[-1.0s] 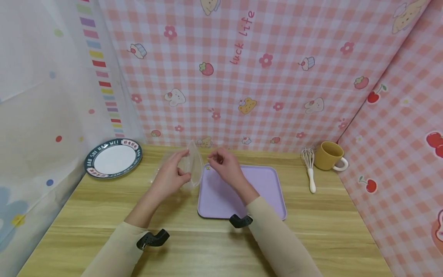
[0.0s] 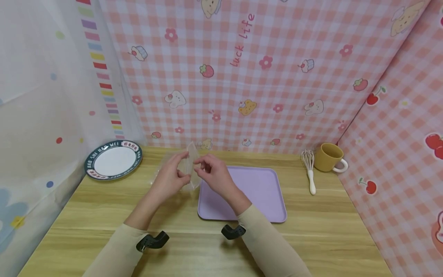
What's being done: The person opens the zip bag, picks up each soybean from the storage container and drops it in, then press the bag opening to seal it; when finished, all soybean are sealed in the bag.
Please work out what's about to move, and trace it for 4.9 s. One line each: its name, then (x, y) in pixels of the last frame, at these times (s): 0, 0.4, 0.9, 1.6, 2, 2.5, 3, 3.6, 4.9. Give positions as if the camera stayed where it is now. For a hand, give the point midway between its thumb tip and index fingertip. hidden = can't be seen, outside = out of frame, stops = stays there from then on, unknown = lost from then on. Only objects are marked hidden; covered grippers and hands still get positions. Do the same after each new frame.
right hand: (195, 165) (197, 165) (211, 161) (210, 170) (209, 170) (209, 171) (210, 171) (209, 166) (201, 161)

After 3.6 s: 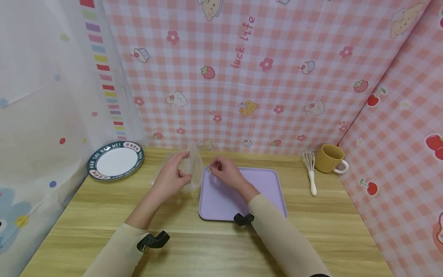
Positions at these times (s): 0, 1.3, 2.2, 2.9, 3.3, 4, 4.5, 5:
small soybean: hidden hidden hidden hidden hidden (211, 170) (211, 164) (203, 165)
right hand: (210, 167) (202, 162) (210, 169) (210, 169) (210, 169) (212, 170) (211, 163) (204, 165)

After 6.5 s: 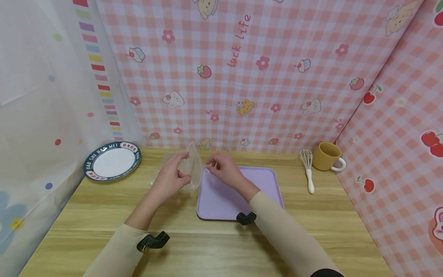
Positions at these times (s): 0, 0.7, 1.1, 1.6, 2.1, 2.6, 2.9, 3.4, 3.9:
small soybean: hidden hidden hidden hidden (209, 170) (208, 163) (199, 163) (192, 164) hidden
right hand: (207, 165) (207, 171) (206, 171) (207, 171) (209, 170) (208, 162) (199, 163) (193, 163) (196, 162)

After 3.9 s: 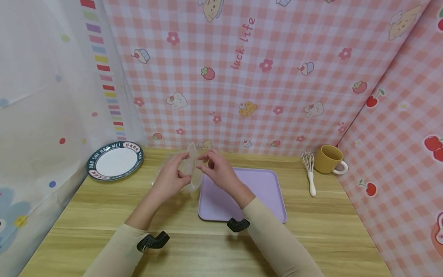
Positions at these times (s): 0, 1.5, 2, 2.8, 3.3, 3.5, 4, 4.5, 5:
small soybean: hidden (207, 170) (207, 171) (208, 170) (207, 167) (205, 167) (197, 168) hidden hidden
right hand: (199, 162) (208, 170) (207, 170) (209, 169) (208, 166) (205, 166) (197, 168) (197, 166) (201, 162)

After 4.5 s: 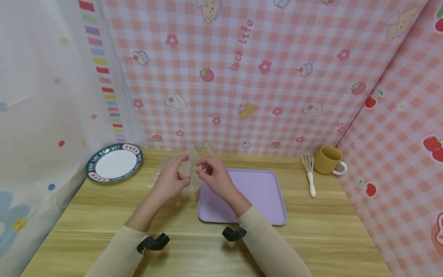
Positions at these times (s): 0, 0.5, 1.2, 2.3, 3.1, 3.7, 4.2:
clear plastic zip bag: (184, 170) (185, 171) (183, 177) (186, 174) (196, 168) (217, 185) (225, 187)
left hand: (190, 165) (188, 165) (189, 167) (180, 169) (176, 144) (191, 154) (197, 158)
right hand: (197, 168) (200, 164) (199, 159) (207, 151) (222, 139) (246, 154) (253, 157)

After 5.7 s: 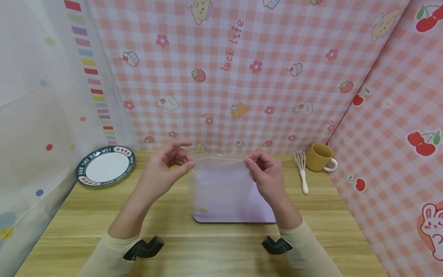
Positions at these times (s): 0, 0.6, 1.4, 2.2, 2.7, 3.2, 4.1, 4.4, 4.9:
clear plastic zip bag: (219, 187) (219, 189) (220, 190) (222, 194) (220, 197) (220, 199) (217, 198) (214, 198) (214, 200)
left hand: (193, 154) (196, 156) (203, 160) (210, 164) (212, 173) (214, 176) stops
right hand: (244, 160) (242, 163) (238, 165) (234, 169) (228, 173) (226, 174) (229, 173) (232, 171) (221, 176)

